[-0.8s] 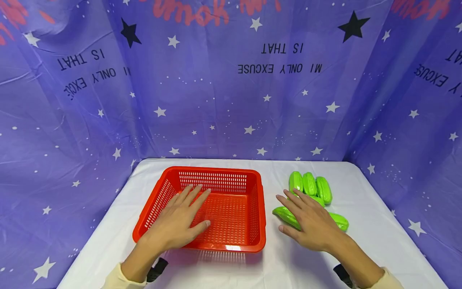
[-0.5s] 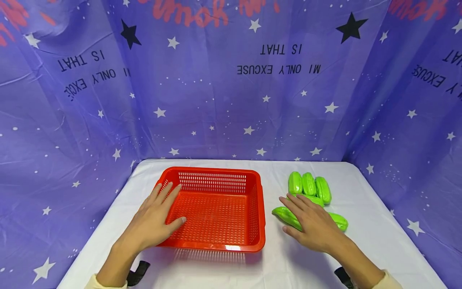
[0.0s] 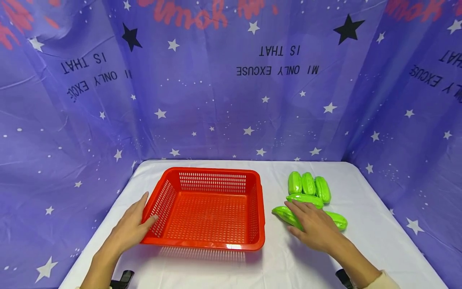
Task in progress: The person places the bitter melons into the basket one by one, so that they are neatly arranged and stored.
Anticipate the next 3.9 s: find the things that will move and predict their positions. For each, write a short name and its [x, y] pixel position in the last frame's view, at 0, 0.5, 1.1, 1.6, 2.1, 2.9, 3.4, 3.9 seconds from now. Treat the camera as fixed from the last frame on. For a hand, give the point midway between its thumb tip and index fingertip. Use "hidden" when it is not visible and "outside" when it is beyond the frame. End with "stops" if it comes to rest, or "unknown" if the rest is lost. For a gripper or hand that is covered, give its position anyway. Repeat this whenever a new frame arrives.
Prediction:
green bitter melon: [287, 217] [287, 217] [287, 217] [287, 217] [287, 217] [286, 216] [288, 211] [287, 205]
right hand: [286, 215] [289, 217] [287, 215] [286, 215] [287, 216] [286, 216] [288, 210] [287, 204]

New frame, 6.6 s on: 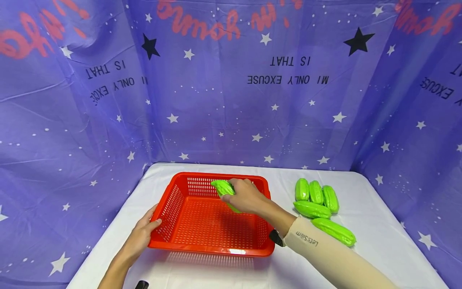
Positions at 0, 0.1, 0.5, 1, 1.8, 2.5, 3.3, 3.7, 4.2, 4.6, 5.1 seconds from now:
green bitter melon: [227, 193] [224, 195] [213, 198] [209, 200] [199, 209] [194, 208] [184, 209] stops
right hand: [222, 194] [218, 196] [209, 201] [204, 203] [194, 211] [189, 208] [182, 209] [182, 209] [190, 206] [198, 207] [203, 202]

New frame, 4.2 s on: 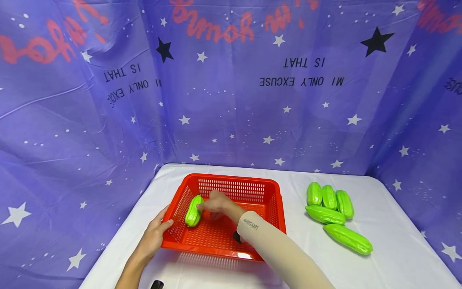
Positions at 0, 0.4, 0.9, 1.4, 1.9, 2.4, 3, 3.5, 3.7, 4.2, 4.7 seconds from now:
right hand: [201, 208] [209, 208] [213, 204] [219, 190] [257, 179] [301, 182] [337, 210] [345, 224] [346, 227] [347, 231] [347, 236]

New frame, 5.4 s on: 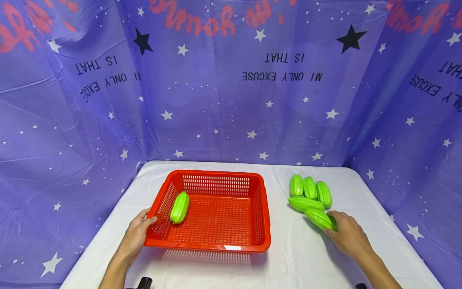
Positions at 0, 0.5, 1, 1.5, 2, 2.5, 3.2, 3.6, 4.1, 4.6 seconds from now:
green bitter melon: [323, 221] [312, 208] [295, 198] [278, 192] [266, 188] [253, 185] [231, 187] [225, 189] [214, 192] [207, 200]
right hand: [327, 223] [316, 211] [299, 201] [281, 196] [269, 192] [254, 186] [232, 187] [225, 189] [213, 194] [207, 201]

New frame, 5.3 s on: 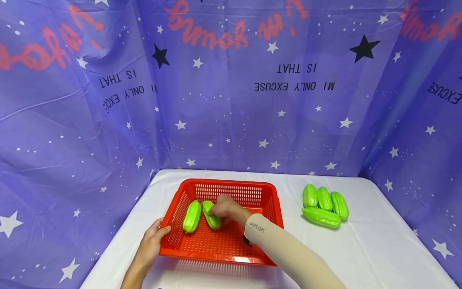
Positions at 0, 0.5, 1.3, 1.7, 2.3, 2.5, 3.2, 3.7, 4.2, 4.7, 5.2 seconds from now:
right hand: [210, 215] [207, 215] [205, 217] [215, 215] [225, 206] [228, 200] [261, 178] [292, 177] [316, 193] [323, 207] [322, 211]

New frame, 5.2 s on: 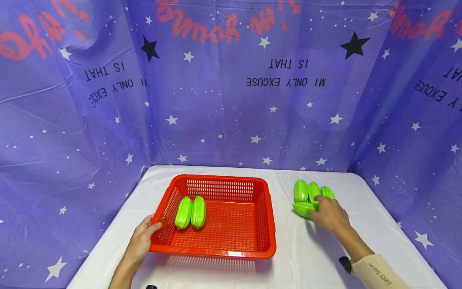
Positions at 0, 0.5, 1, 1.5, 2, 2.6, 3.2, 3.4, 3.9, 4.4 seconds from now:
green bitter melon: [309, 211] [309, 210] [308, 213] [307, 215] [307, 206] [295, 195] [273, 188] [261, 187] [239, 193] [230, 201]
right hand: [312, 206] [310, 209] [311, 213] [309, 216] [310, 206] [294, 192] [272, 187] [261, 186] [237, 191] [226, 202]

